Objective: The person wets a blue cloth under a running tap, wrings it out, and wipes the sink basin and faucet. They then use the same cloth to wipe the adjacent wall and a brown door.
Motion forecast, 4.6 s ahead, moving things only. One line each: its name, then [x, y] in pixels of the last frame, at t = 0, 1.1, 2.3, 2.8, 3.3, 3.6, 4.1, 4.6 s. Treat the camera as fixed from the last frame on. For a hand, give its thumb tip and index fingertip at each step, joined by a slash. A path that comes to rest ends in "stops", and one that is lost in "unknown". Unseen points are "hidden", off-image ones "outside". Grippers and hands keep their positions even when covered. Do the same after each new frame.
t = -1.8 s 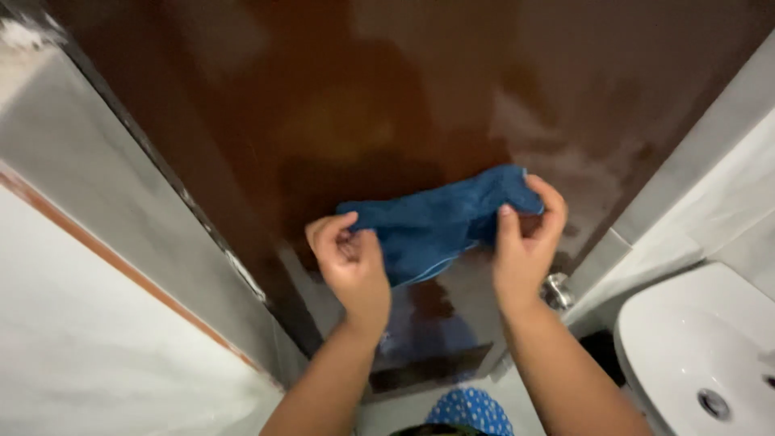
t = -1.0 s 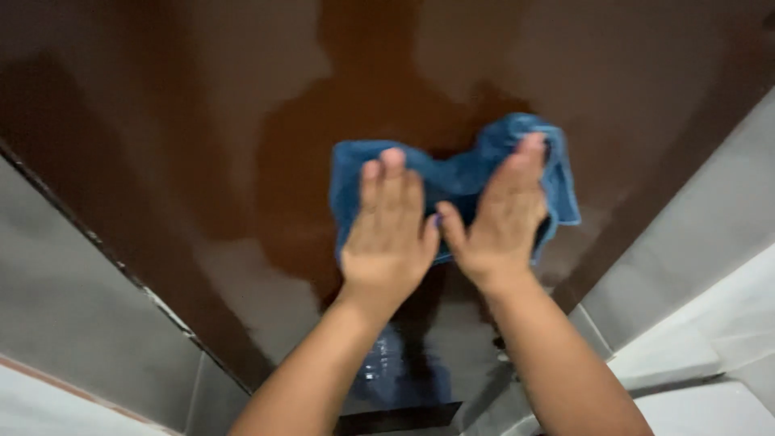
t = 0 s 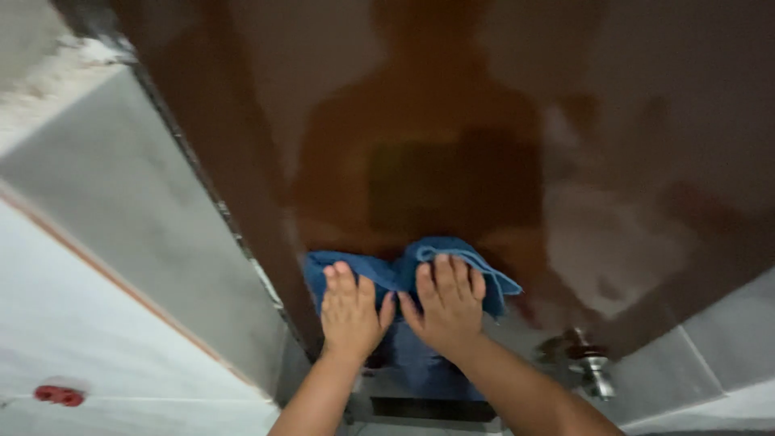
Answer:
blue cloth: [403, 277] [514, 238] [557, 204] [523, 229] [563, 250] [606, 238] [594, 164] [450, 131]
left hand: [391, 293]/[363, 268] [506, 252]/[489, 205] [534, 223]/[531, 170] [504, 242]/[483, 208] [553, 258]/[540, 222] [587, 257]/[592, 219] [571, 174]/[588, 123] [427, 163]/[386, 110]
right hand: [402, 293]/[423, 262] [516, 262]/[550, 210] [550, 216]/[647, 155] [518, 246]/[573, 186] [560, 265]/[622, 213] [606, 257]/[697, 219] [592, 176]/[689, 110] [430, 145]/[496, 47]

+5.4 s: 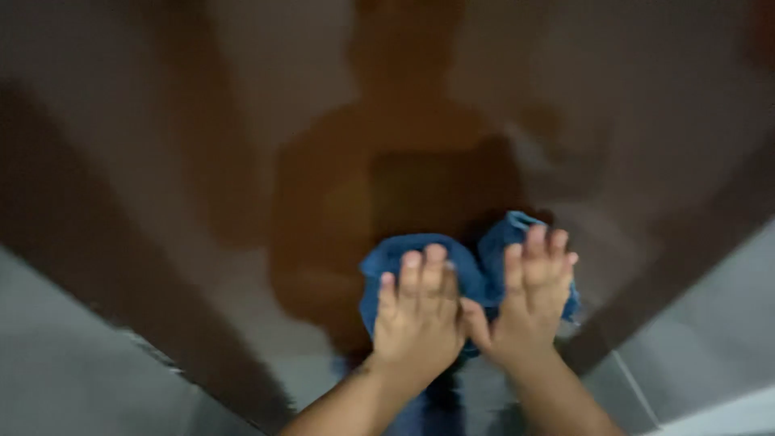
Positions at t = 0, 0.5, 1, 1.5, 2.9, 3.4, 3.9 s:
blue cloth: [475, 279] [518, 291] [520, 298] [549, 232] [474, 310] [474, 322] [398, 341]
left hand: [464, 295]/[445, 255] [507, 312]/[510, 268] [507, 297]/[539, 265] [528, 234]/[565, 185] [451, 320]/[458, 295] [443, 335]/[458, 309] [368, 355]/[385, 332]
right hand: [465, 297]/[514, 243] [516, 313]/[579, 282] [509, 347]/[569, 316] [531, 276]/[598, 234] [482, 330]/[511, 297] [471, 341]/[474, 324] [395, 359]/[417, 330]

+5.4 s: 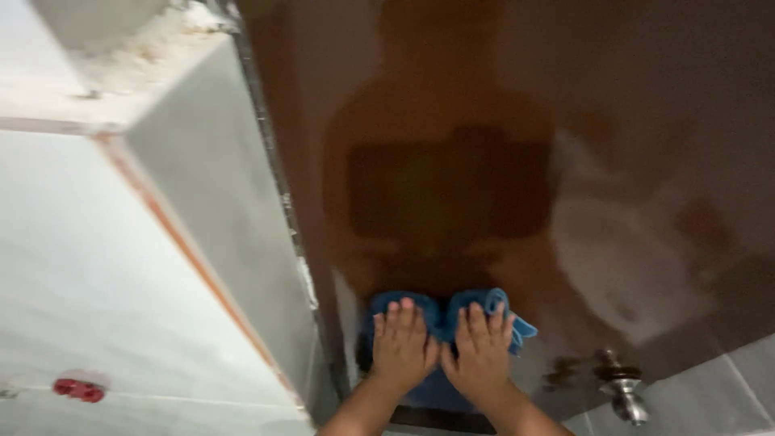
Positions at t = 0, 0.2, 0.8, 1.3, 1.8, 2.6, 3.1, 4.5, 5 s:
blue cloth: [444, 322] [410, 318] [494, 273] [446, 307] [438, 238] [466, 274] [544, 195] [585, 258] [540, 294]
left hand: [432, 335]/[419, 305] [406, 337]/[379, 304] [487, 302]/[468, 250] [437, 329]/[414, 287] [447, 262]/[391, 210] [460, 291]/[435, 245] [545, 218]/[515, 146] [592, 295]/[587, 229] [556, 319]/[522, 263]
right hand: [444, 344]/[462, 309] [414, 335]/[420, 303] [492, 299]/[509, 253] [454, 326]/[464, 289] [462, 257]/[461, 208] [468, 291]/[492, 249] [537, 220]/[594, 162] [595, 284]/[640, 244] [541, 310]/[565, 274]

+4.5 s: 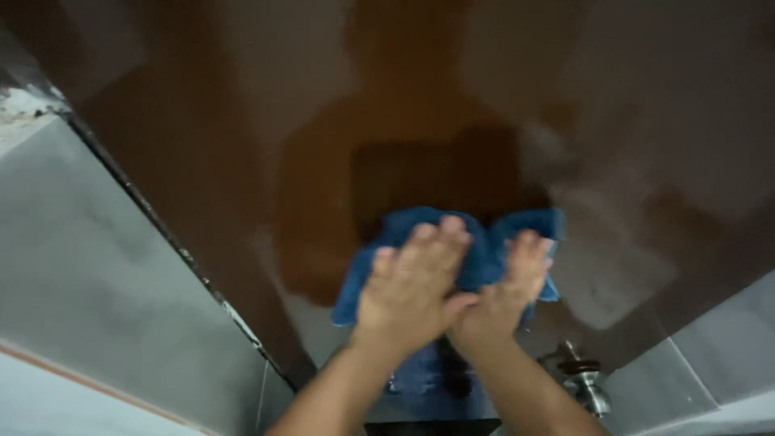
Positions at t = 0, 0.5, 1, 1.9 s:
blue cloth: [466, 262] [445, 298] [516, 261] [488, 273]
left hand: [478, 296]/[463, 233] [461, 322]/[423, 270] [533, 299]/[521, 230] [518, 308]/[499, 245]
right hand: [476, 286]/[511, 244] [451, 314]/[467, 277] [506, 280]/[556, 262] [498, 297]/[543, 271]

